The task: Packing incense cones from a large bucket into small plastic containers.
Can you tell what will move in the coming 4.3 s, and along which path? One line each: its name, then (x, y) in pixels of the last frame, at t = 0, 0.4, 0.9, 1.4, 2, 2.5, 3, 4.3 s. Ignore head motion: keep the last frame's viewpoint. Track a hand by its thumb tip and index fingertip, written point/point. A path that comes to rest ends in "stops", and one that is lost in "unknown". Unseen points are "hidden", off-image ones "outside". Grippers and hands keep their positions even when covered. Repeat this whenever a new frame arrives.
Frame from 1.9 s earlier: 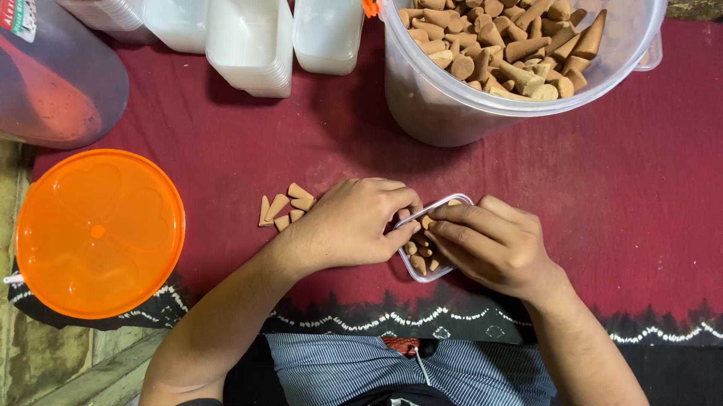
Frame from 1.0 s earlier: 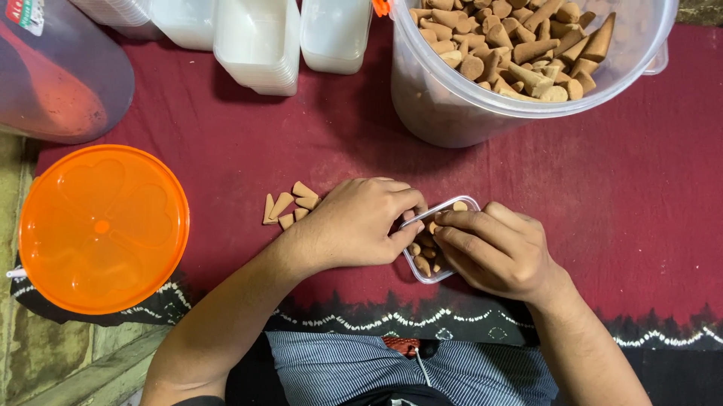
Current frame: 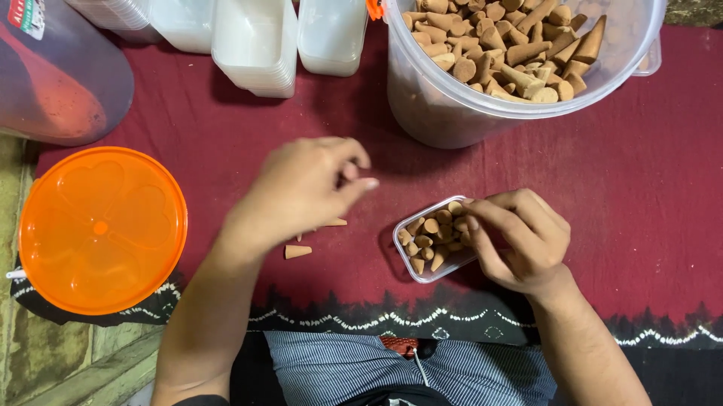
tan incense cone: (325, 189) (346, 187) (375, 185) (434, 220) hidden hidden hidden hidden
left hand: (364, 184)/(366, 169) (322, 214)/(314, 171) (367, 185)/(379, 180) (426, 220)/(438, 206) (422, 212)/(423, 208) (418, 209)/(418, 207) (419, 209)/(419, 207) (416, 200)/(414, 198)
right hand: (471, 214)/(462, 205) (464, 207)/(459, 202) (464, 211)/(460, 208) (452, 222)/(446, 227) (459, 246)/(459, 246) (446, 257)/(451, 260) (438, 286)/(432, 273) (451, 272)/(445, 262)

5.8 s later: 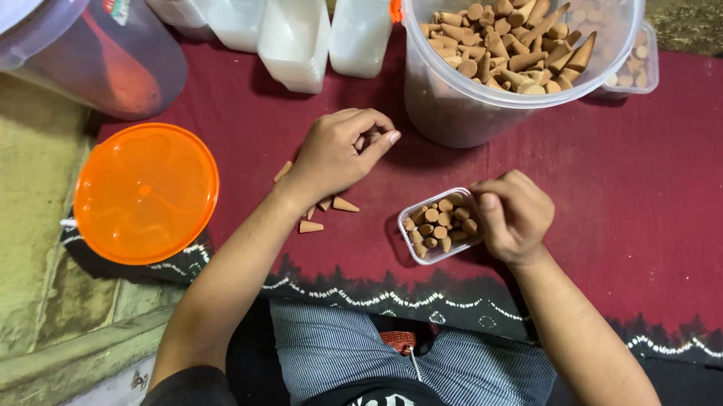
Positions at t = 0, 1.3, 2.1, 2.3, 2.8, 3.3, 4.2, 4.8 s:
tan incense cone: (345, 205) (453, 229) (416, 221) (428, 228) hidden hidden hidden hidden
tan incense cone: hidden hidden (515, 144) (500, 157) (474, 219) (467, 225) (463, 228) hidden
left hand: (393, 135)/(393, 133) (435, 228)/(447, 215) (419, 218)/(418, 208) (431, 222)/(430, 216) (453, 243)/(443, 236) (447, 239)/(441, 242) (454, 274)/(441, 249) (460, 266)/(436, 256)
right hand: (486, 195)/(471, 186) (467, 229)/(468, 230) (525, 155)/(523, 125) (512, 165)/(504, 133) (475, 226)/(476, 226) (469, 231)/(475, 236) (463, 237)/(476, 241) (460, 230)/(475, 231)

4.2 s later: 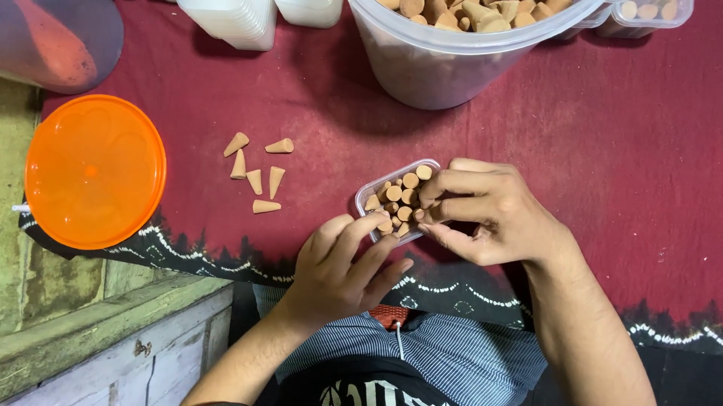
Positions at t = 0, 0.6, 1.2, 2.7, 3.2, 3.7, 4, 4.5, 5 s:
tan incense cone: hidden hidden hidden hidden (411, 227) (391, 224) (389, 224) (411, 213) (418, 222)
left hand: (407, 266)/(395, 237) (410, 259)/(387, 245) (415, 254)/(409, 229) (438, 251)/(435, 224) (402, 230)/(407, 227) (369, 225)/(374, 220) (365, 221)/(372, 217) (374, 219)/(376, 202) (402, 254)/(377, 226)
right hand: (418, 223)/(434, 228) (414, 215)/(432, 216) (417, 213)/(436, 219) (451, 162)/(447, 166) (443, 171)/(439, 170) (422, 213)/(426, 199) (423, 221)/(418, 192) (427, 220)/(426, 207) (427, 232)/(424, 226)

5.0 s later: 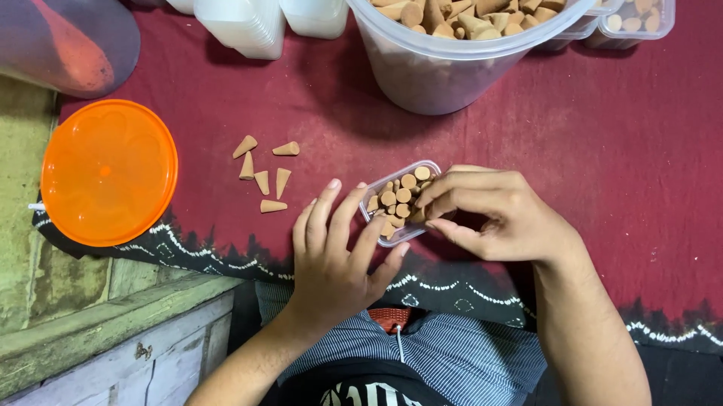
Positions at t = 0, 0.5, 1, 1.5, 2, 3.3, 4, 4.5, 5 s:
left hand: (404, 247)/(380, 221) (413, 234)/(379, 213) (424, 244)/(381, 213) (418, 249)/(392, 217) (407, 249)/(398, 222) (412, 262)/(392, 235) (402, 250)/(388, 220) (402, 255)/(389, 231) (292, 205)/(286, 186)
right hand: (427, 224)/(425, 220) (420, 233)/(428, 233) (430, 222)/(431, 228) (431, 213)/(419, 214) (428, 214)/(416, 212) (407, 252)/(400, 239) (399, 247)/(408, 221) (402, 249)/(413, 223) (420, 206)/(420, 198)

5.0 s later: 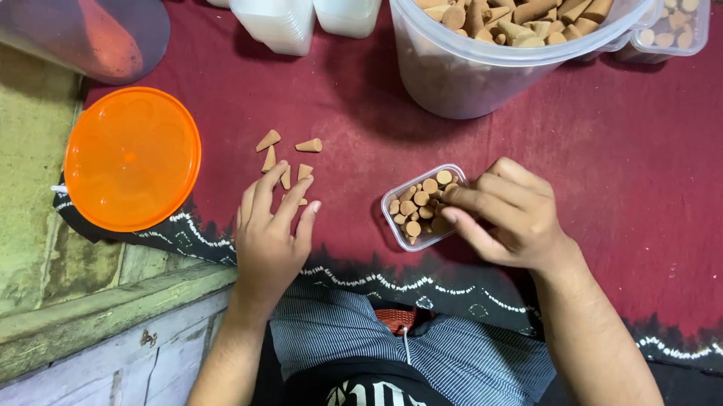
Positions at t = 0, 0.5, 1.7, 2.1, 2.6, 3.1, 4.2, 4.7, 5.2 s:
small clear plastic container: (426, 208) (426, 208) (426, 208) (426, 208) (426, 208) (429, 210) (430, 220) (434, 219) (440, 217)
long brown incense cone: hidden hidden (436, 224) (442, 228) (461, 197) (481, 167) (530, 166) (522, 171) (521, 171)
left hand: (314, 201)/(310, 182) (311, 189)/(321, 170) (439, 237)/(435, 184) (416, 230)/(415, 173) (363, 189)/(363, 168) (421, 204)/(437, 172) (415, 227)/(450, 175) (420, 229)/(444, 182) (429, 224)/(462, 169)
right hand: (445, 208)/(445, 201) (461, 180)/(458, 178) (444, 231)/(431, 209) (447, 241)/(452, 220) (455, 191)/(457, 178) (487, 166)/(494, 152) (536, 173)/(546, 153) (526, 178)/(539, 158) (525, 177)/(537, 158)

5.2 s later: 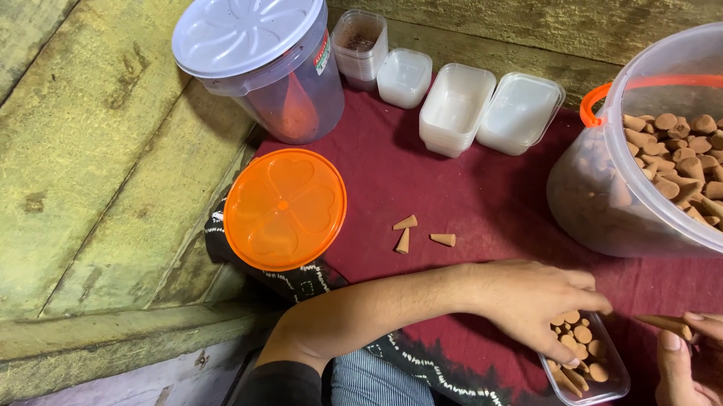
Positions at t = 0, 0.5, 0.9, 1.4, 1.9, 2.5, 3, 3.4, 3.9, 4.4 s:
small clear plastic container: (581, 356) (568, 345) (559, 337) stops
long brown incense cone: (664, 325) (664, 335) (632, 352) (588, 356) hidden hidden hidden hidden hidden hidden
left hand: (573, 364)/(610, 311) (575, 354)/(562, 307) (564, 341)/(550, 300) stops
right hand: (670, 334)/(685, 316) (673, 346)/(690, 333) (642, 360)/(659, 351) (592, 367)/(587, 355) (596, 369)/(590, 359) (595, 365)/(594, 372) (594, 363)/(588, 363) (581, 356)/(592, 360) (578, 353)/(582, 356) (579, 361)/(587, 363)

